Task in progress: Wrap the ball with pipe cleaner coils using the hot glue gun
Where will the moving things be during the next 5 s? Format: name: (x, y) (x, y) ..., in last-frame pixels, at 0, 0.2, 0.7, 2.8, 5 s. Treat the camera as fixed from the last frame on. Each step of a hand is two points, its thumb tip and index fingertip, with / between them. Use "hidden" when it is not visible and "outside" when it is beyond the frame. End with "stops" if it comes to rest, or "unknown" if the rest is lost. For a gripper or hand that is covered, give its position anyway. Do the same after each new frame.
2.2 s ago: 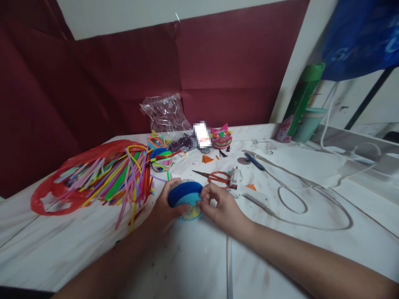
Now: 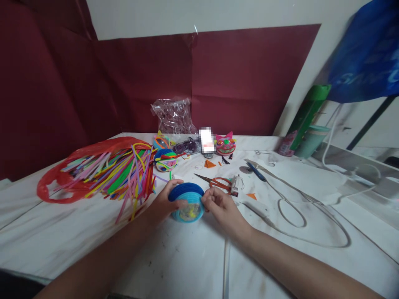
ball wrapped in blue pipe cleaners: (187, 202) (187, 202) (188, 202) (175, 187) (185, 195)
white hot glue gun: (239, 196) (239, 196) (239, 196) (238, 194) (227, 212)
left hand: (188, 202)/(183, 184) (188, 201)/(183, 184) (190, 202)/(184, 184) (176, 182)/(170, 171) (186, 192)/(179, 178)
right hand: (199, 197)/(204, 201) (199, 198)/(204, 200) (199, 203)/(204, 201) (246, 191)/(243, 188) (228, 222)/(222, 221)

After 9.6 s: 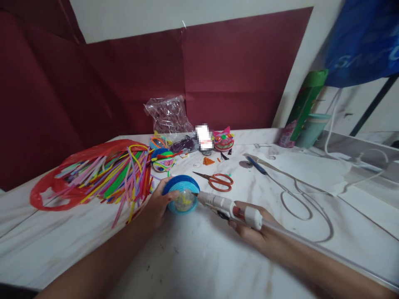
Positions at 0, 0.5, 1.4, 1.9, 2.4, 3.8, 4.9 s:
ball wrapped in blue pipe cleaners: (182, 194) (183, 196) (183, 196) (183, 196) (183, 196) (183, 195) (170, 188)
white hot glue gun: (231, 208) (229, 211) (226, 212) (229, 212) (229, 212) (232, 211) (240, 194)
left hand: (178, 191)/(176, 178) (182, 193)/(178, 179) (184, 193)/(179, 179) (183, 193)/(178, 179) (183, 193)/(178, 178) (181, 193)/(178, 179) (169, 182)/(165, 172)
right hand: (231, 222)/(239, 227) (228, 225)/(236, 230) (225, 226)/(234, 232) (226, 224)/(236, 231) (228, 224)/(237, 232) (231, 222)/(241, 230) (262, 177)/(256, 175)

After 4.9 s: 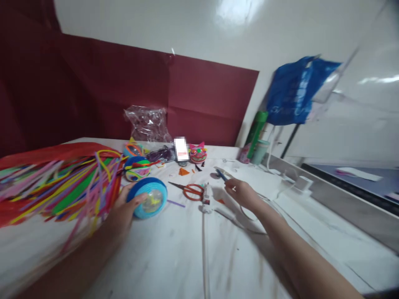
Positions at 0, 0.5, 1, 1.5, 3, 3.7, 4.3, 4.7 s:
ball wrapped in blue pipe cleaners: (148, 198) (152, 201) (156, 201) (158, 204) stops
blue utility knife: (222, 175) (222, 167) (216, 164) (180, 206) (177, 201) stops
left hand: (149, 192)/(144, 181) (152, 194)/(146, 185) (156, 196)/(149, 186) (161, 204)/(151, 187) (160, 202)/(150, 187) (159, 201)/(152, 189) stops
right hand: (229, 188)/(225, 186) (217, 175)/(219, 171) (212, 169)/(210, 175) (183, 216)/(183, 220) (188, 218)/(171, 203) stops

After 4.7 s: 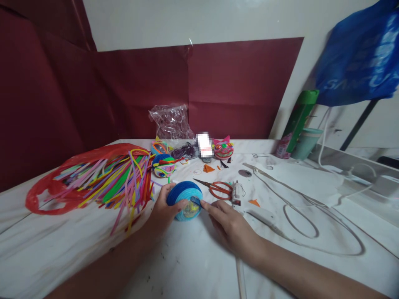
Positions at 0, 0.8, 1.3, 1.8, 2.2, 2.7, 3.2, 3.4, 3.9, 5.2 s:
ball wrapped in blue pipe cleaners: (185, 201) (186, 200) (190, 203) (190, 203) (191, 204) (189, 205) (197, 201) (197, 201) (192, 202) (188, 206)
blue utility knife: (201, 203) (211, 200) (213, 202) (213, 197) (216, 199) (216, 204) (216, 191) (215, 192) (215, 196) (218, 194)
left hand: (186, 199)/(177, 186) (186, 198)/(179, 186) (184, 192)/(182, 188) (193, 213)/(184, 185) (191, 205)/(184, 185) (187, 197)/(183, 188) (193, 211)/(184, 184) (193, 209)/(184, 185) (193, 210)/(184, 185) (187, 202)/(181, 188)
right hand: (215, 217)/(198, 202) (215, 207)/(207, 194) (215, 209)/(208, 198) (214, 206)/(209, 196) (215, 207)/(209, 196) (215, 211)/(208, 200) (216, 199)/(214, 191) (214, 200)/(214, 192) (213, 203)/(212, 196) (221, 201)/(214, 191)

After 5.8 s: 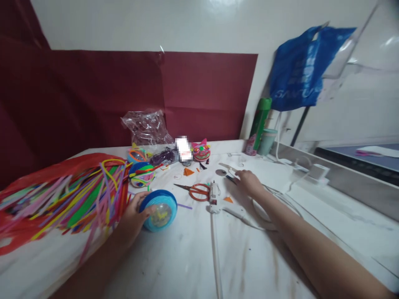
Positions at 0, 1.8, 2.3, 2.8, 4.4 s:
white hot glue gun: (218, 203) (201, 223) (202, 223) (204, 223) (205, 220)
left hand: (156, 203)/(152, 194) (166, 215)/(158, 195) stops
right hand: (235, 179)/(233, 178) (205, 241)/(207, 243) (204, 241)/(206, 242) (206, 243)/(209, 243) (209, 233)/(208, 240)

